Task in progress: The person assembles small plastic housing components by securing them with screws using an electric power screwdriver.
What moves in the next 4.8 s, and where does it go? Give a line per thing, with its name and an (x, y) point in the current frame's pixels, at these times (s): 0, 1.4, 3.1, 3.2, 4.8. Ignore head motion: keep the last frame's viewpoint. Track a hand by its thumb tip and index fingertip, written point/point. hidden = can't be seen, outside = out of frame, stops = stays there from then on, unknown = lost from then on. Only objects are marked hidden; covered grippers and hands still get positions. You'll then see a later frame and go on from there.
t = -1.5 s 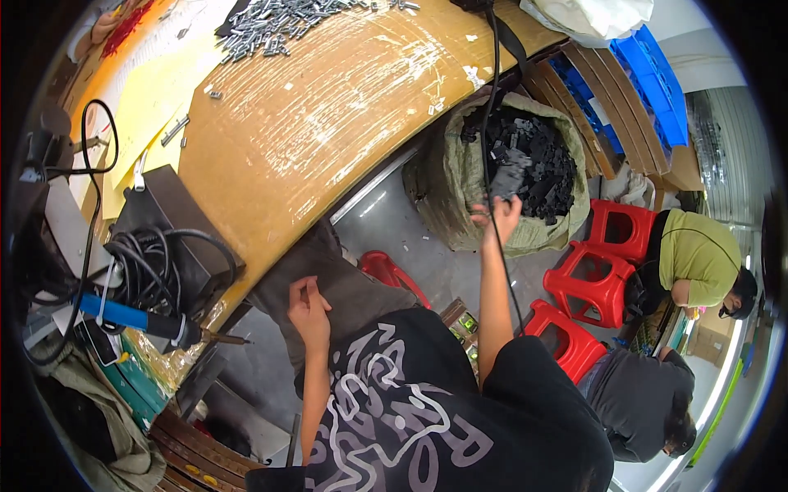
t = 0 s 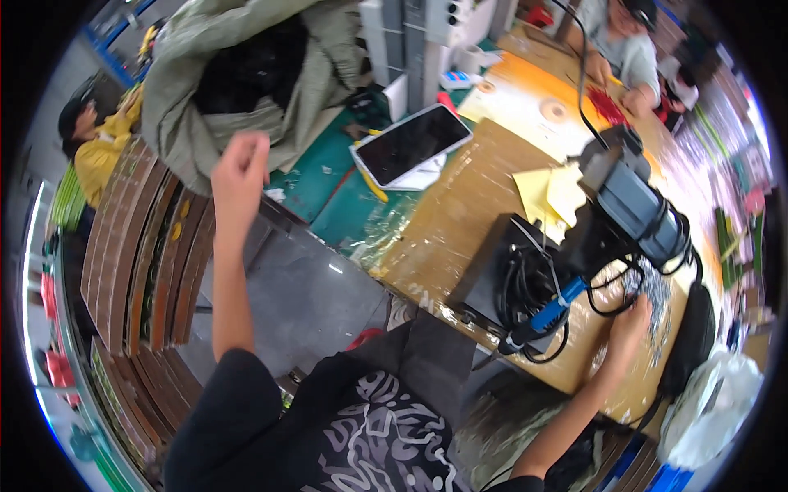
black plastic housing: hidden (215, 114) (405, 434) (405, 434) (404, 425)
left hand: (266, 143)/(266, 146) (193, 124)/(194, 121) (421, 416)/(441, 428) (422, 417)/(442, 430) (436, 418)/(452, 421)
right hand: (631, 307)/(633, 298) (632, 318)/(634, 312) (448, 424)/(461, 414) (450, 427)/(462, 416) (455, 425)/(466, 419)

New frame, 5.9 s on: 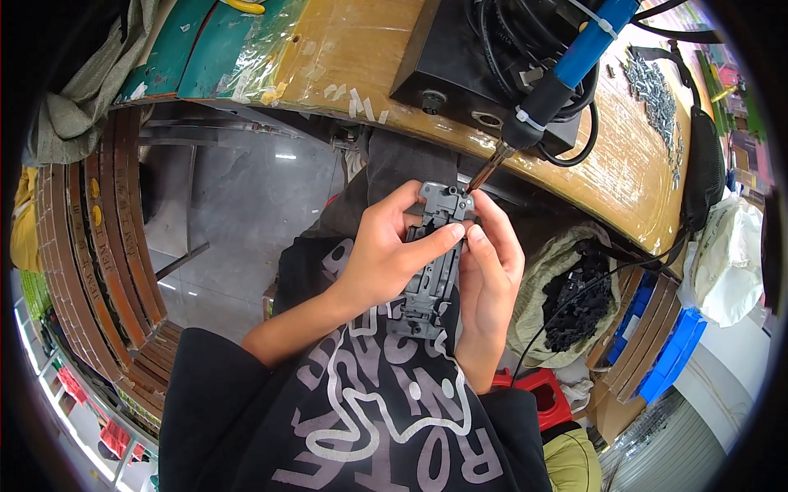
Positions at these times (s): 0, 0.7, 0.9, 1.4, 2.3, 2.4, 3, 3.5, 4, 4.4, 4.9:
black plastic housing: (432, 261) (431, 254) (431, 252) (435, 254) (433, 258) (432, 253) (526, 260) hidden hidden hidden hidden
left hand: (459, 231)/(457, 199) (456, 223)/(455, 188) (459, 221)/(458, 187) (461, 224)/(457, 190) (456, 234)/(451, 207) (454, 231)/(447, 205) (435, 206)/(424, 190) (438, 202)/(430, 197) (131, 91)/(134, 89) unknown
right hand: (474, 228)/(476, 191) (457, 243)/(471, 184) (459, 241)/(474, 182) (462, 243)/(473, 182) (458, 249)/(467, 191) (455, 244)/(466, 190) (537, 260)/(539, 258) (580, 299)/(583, 312) (639, 269)/(643, 258) (613, 78)/(613, 67) (621, 113)/(613, 103)

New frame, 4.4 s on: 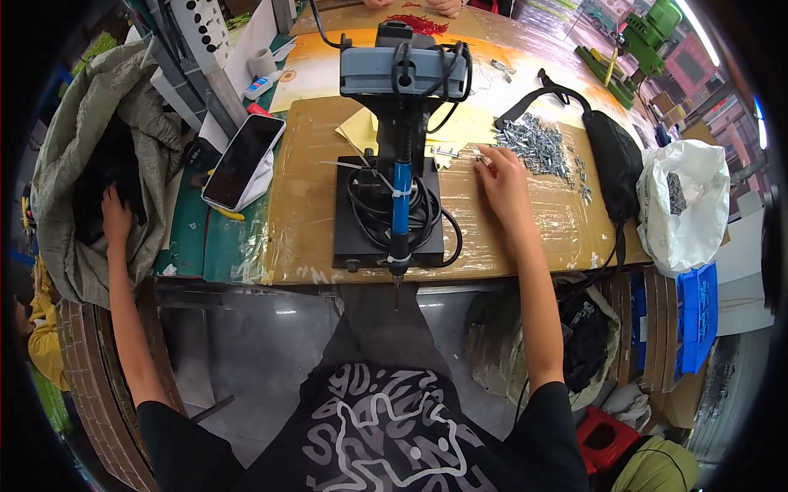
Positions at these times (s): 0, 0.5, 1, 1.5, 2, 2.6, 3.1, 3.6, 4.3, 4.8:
black plastic housing: hidden hidden (99, 201) (261, 271) (382, 358) (420, 371) (418, 376) (419, 377) (410, 394) (396, 369)
small silver metal pin: hidden hidden hidden (485, 281) (441, 347) (458, 361) (445, 360) (446, 359) (443, 363) (403, 322)
left hand: (119, 200)/(111, 183) (121, 208)/(112, 191) (104, 207)/(98, 204) (260, 315)/(248, 288) (370, 372)/(347, 334) (422, 377)/(420, 354) (424, 384)/(430, 359) (424, 384)/(428, 360) (423, 364)/(433, 365) (398, 339)/(403, 337)
right hand: (485, 163)/(484, 154) (507, 184)/(499, 179) (507, 197)/(509, 194) (484, 283)/(491, 273) (435, 356)/(443, 343) (452, 365)/(466, 354) (443, 365)/(453, 355) (443, 359)/(454, 350) (440, 361)/(438, 352) (416, 336)/(409, 328)

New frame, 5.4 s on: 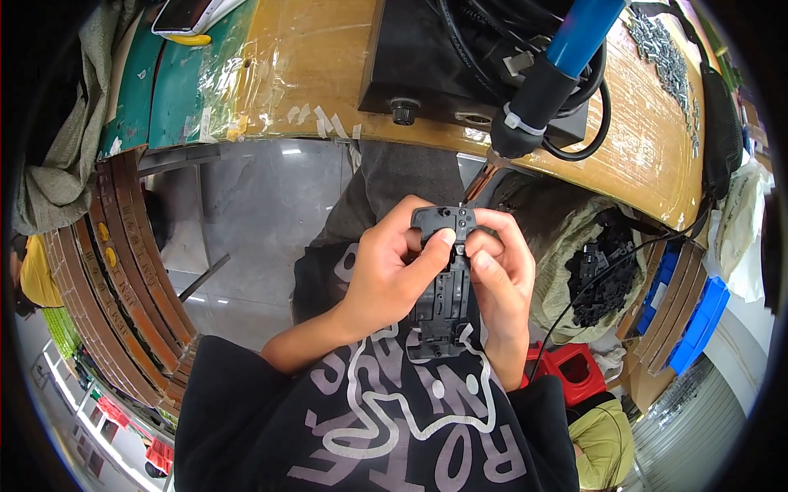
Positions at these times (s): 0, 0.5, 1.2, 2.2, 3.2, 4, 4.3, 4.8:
black plastic housing: (441, 283) (441, 276) (440, 276) (439, 268) (438, 267) (469, 234) (583, 258) (581, 256)
left hand: (448, 235)/(444, 231) (449, 226)/(443, 223) (447, 233)/(442, 227) (448, 223)/(441, 216) (447, 222)/(442, 213) (444, 209)/(440, 195) (412, 197)/(416, 194) (350, 179)/(356, 181)
right hand: (475, 253)/(470, 214) (461, 252)/(470, 208) (454, 258)/(468, 211) (461, 250)/(471, 202) (458, 250)/(469, 204) (476, 242)/(482, 221) (579, 256)/(579, 257) (589, 265)/(605, 282)

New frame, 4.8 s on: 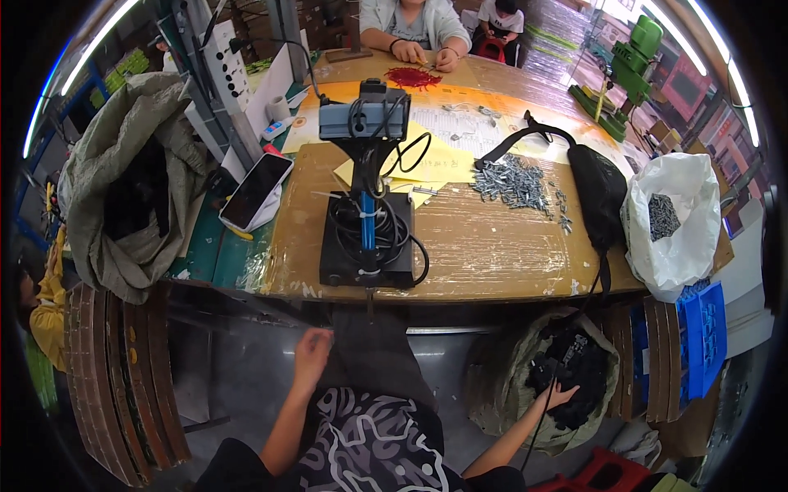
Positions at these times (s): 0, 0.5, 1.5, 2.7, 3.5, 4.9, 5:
black plastic housing: hidden hidden (150, 197) (153, 209) (350, 346) (375, 363) (376, 363)
small silver metal pin: hidden hidden hidden hidden (422, 334) (404, 351) (403, 351)
left hand: (327, 335)/(332, 337) (233, 291)/(232, 295) (161, 205)/(151, 198) (159, 224)/(151, 222) (341, 370)/(340, 347) (389, 371)/(386, 344) (388, 371)/(387, 344)
right hand: (556, 377)/(579, 383) (554, 379)/(568, 376) (488, 205)/(491, 196) (484, 208)/(488, 207) (428, 343)/(429, 331) (409, 355)/(410, 341) (409, 355)/(408, 341)

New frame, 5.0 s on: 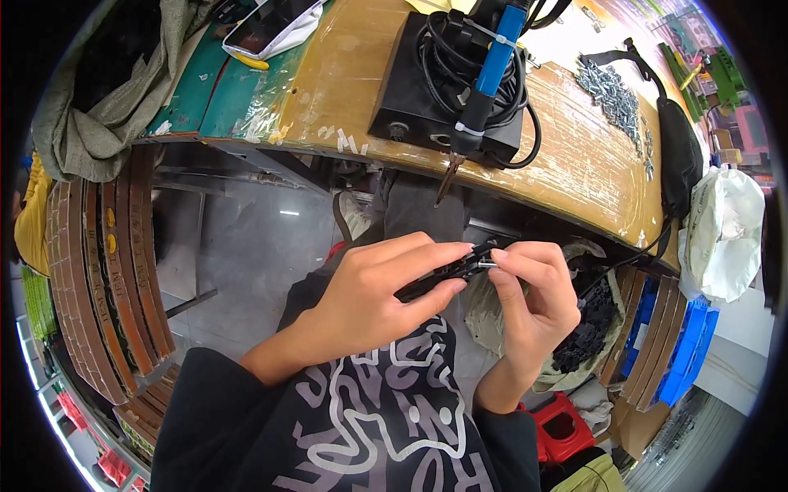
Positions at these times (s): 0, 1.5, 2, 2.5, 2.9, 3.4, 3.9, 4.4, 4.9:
black plastic housing: (441, 273) (477, 283) (469, 288) (453, 303) (408, 317) (401, 276) (411, 273) stops
small silver metal pin: (486, 264) (503, 280) (496, 280) (493, 287) (447, 279) (418, 218) (428, 209) stops
left hand: (455, 288)/(466, 248) (461, 301)/(489, 265) (462, 305)/(482, 269) (461, 312)/(477, 285) (426, 295)/(449, 295) (406, 240)/(409, 232) (417, 233)/(418, 222) (415, 233)/(418, 219) (420, 237)/(421, 225)
right hand: (489, 270)/(502, 253) (495, 280)/(519, 269) (492, 283)/(510, 267) (494, 290)/(497, 275) (451, 280)/(448, 270) (421, 275)/(424, 241) (424, 264)/(433, 219) (425, 266)/(431, 216) (427, 275)/(433, 224)

